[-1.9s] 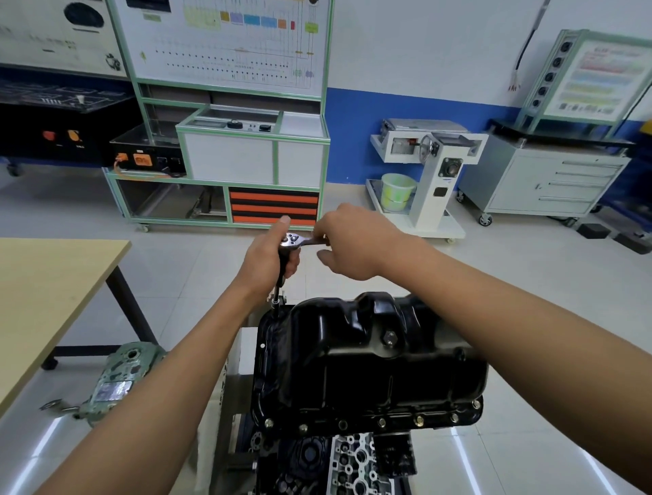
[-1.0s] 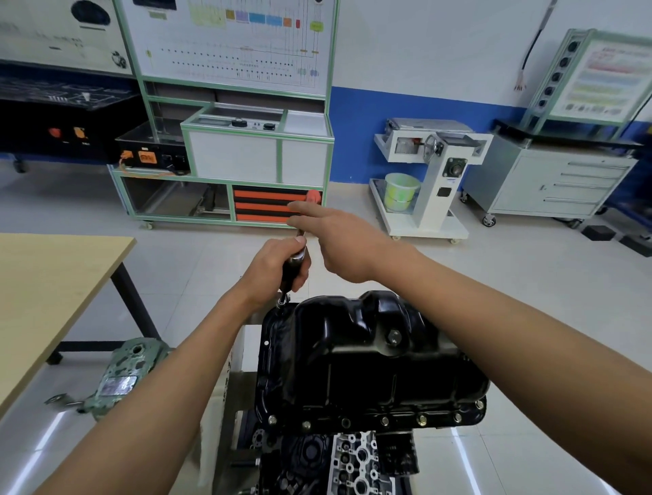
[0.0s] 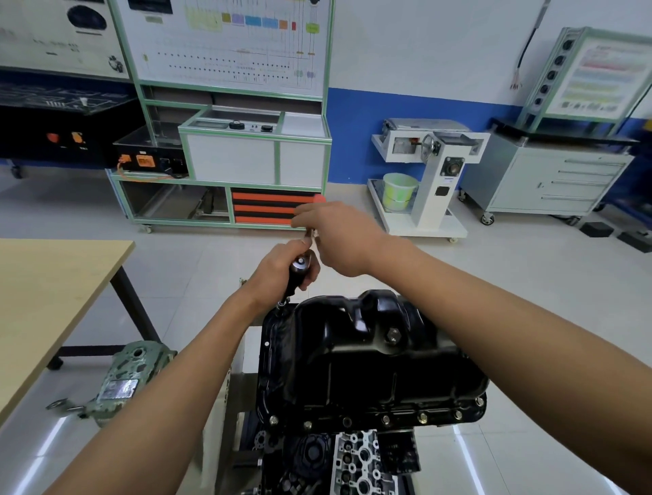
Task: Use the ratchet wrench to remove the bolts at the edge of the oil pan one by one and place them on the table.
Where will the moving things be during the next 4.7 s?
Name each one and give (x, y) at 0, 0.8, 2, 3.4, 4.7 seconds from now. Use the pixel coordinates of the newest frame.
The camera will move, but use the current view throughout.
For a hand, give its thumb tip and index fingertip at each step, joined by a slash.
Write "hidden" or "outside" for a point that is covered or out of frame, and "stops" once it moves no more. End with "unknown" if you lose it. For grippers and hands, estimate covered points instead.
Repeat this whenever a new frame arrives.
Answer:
red-handled ratchet wrench with socket extension: (302, 261) (299, 256) (307, 257) (296, 254) (295, 242)
left hand: (309, 237)/(311, 277) (297, 218)/(305, 259) (309, 228)/(313, 256) (298, 225)/(298, 260) (295, 217)/(299, 250)
right hand: (324, 241)/(293, 227) (299, 280)/(334, 278) (304, 279)/(334, 276) (307, 265)/(325, 265) (318, 246)/(328, 244)

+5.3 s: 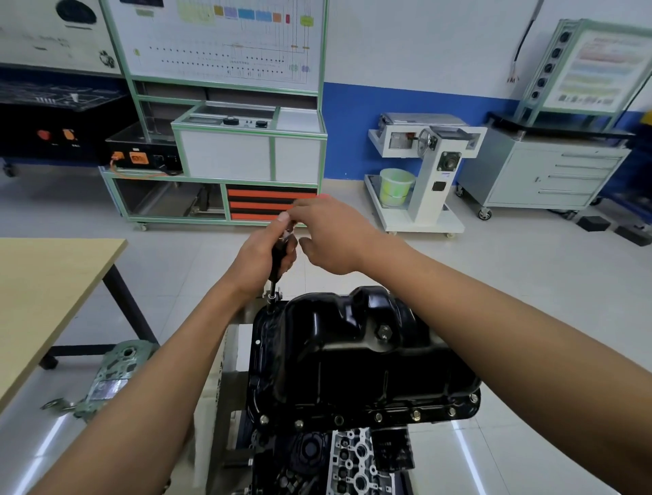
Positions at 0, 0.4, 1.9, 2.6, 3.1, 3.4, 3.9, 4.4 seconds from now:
left hand: (289, 211)/(292, 252) (277, 217)/(290, 244) (276, 203)/(286, 253) (270, 206)/(277, 248) (275, 213)/(282, 251) (289, 223)/(288, 260) (275, 221)/(283, 245) (275, 221)/(285, 244)
right hand: (307, 239)/(288, 227) (288, 249)/(304, 250) (296, 223)/(289, 226) (278, 244)/(292, 247) (308, 236)/(285, 231) (316, 229)/(290, 223) (297, 246)/(303, 242) (321, 241)/(303, 239)

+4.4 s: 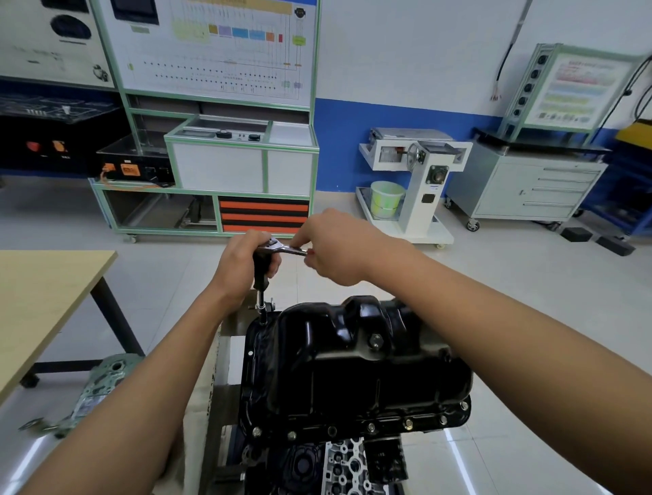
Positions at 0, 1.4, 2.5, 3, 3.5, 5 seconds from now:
left hand: (269, 232)/(279, 254) (286, 240)/(287, 271) (271, 228)/(278, 255) (283, 239)/(285, 272) (282, 228)/(284, 253) (277, 229)/(282, 255)
right hand: (314, 252)/(297, 250) (308, 239)/(278, 232) (300, 256)/(297, 258) (307, 242)/(269, 223) (277, 277)/(296, 278) (301, 255)/(293, 257)

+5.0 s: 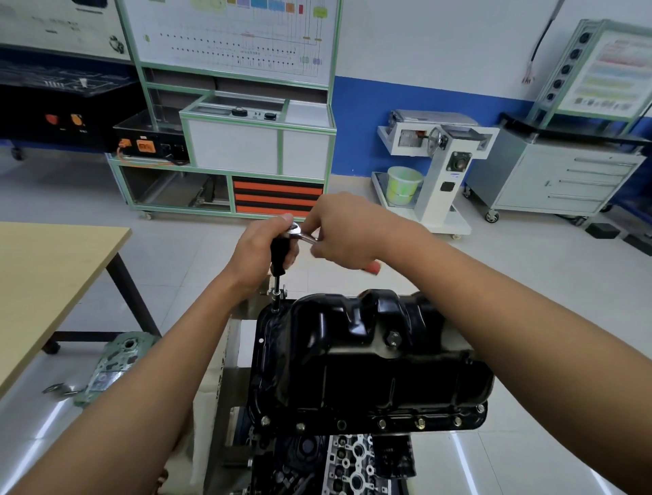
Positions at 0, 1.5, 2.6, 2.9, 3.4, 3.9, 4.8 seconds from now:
left hand: (292, 215)/(297, 243) (305, 225)/(301, 263) (297, 223)/(294, 257) (292, 211)/(288, 247) (292, 203)/(294, 233) (312, 233)/(297, 265) (295, 204)/(302, 244)
right hand: (317, 244)/(309, 245) (331, 223)/(314, 224) (328, 221)/(303, 222) (309, 236)/(301, 220) (292, 264)/(312, 263) (321, 228)/(292, 218) (332, 235)/(324, 231)

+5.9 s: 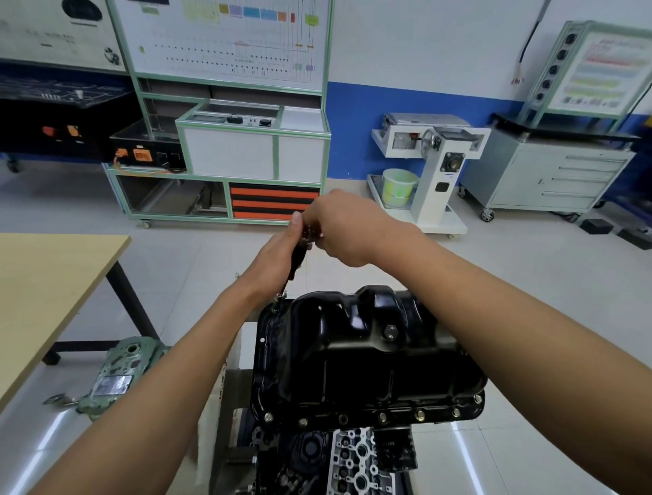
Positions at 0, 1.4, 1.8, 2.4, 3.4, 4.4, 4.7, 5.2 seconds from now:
red-handled ratchet wrench with socket extension: (307, 235) (295, 239) (294, 241) (287, 234) (290, 229) (307, 216) (315, 218) (248, 202)
small metal bolt: hidden hidden hidden hidden hidden hidden (271, 310) (170, 286)
left hand: (297, 208)/(323, 248) (276, 218)/(312, 256) (281, 203)/(317, 265) (275, 201)/(293, 253) (279, 204)/(318, 243) (265, 317)/(277, 309) (270, 309)/(274, 307) (162, 293)/(175, 289)
right hand: (322, 234)/(310, 237) (303, 248)/(314, 247) (312, 236)/(298, 236) (295, 249)/(299, 258) (292, 236)/(302, 236) (320, 219)/(305, 219) (327, 219)/(315, 222) (258, 212)/(245, 214)

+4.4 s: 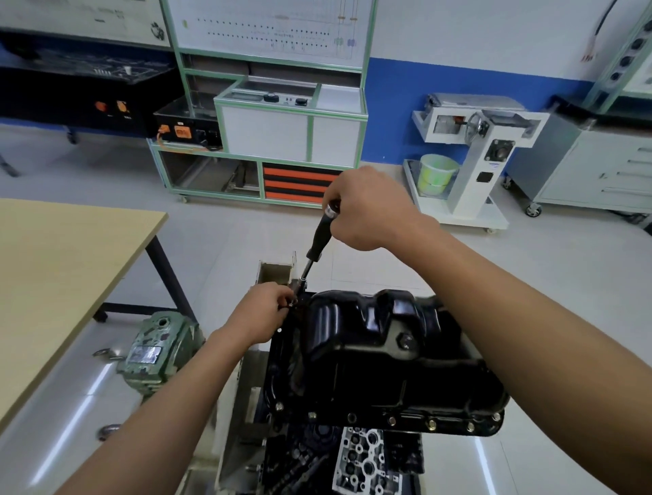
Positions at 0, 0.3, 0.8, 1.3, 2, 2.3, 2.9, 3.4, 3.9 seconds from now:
red-handled ratchet wrench with socket extension: (329, 214) (337, 216) (270, 196) (50, 265) outside (64, 232) (353, 226) (332, 232) (333, 235)
small metal bolt: hidden (289, 301) (194, 272) (72, 330) outside outside hidden hidden hidden
left hand: (284, 308)/(296, 300) (289, 300)/(293, 298) (187, 278)/(200, 275) outside outside (43, 243)/(52, 213) (351, 255)/(358, 246) (333, 257)/(340, 250) (332, 258)/(330, 246)
right hand: (342, 218)/(327, 217) (350, 218)/(338, 220) (281, 206)/(267, 208) (56, 280)/(40, 273) (3, 324)/outside (69, 250)/(48, 243) (338, 237)/(370, 237) (322, 238)/(343, 244) (365, 254)/(360, 241)

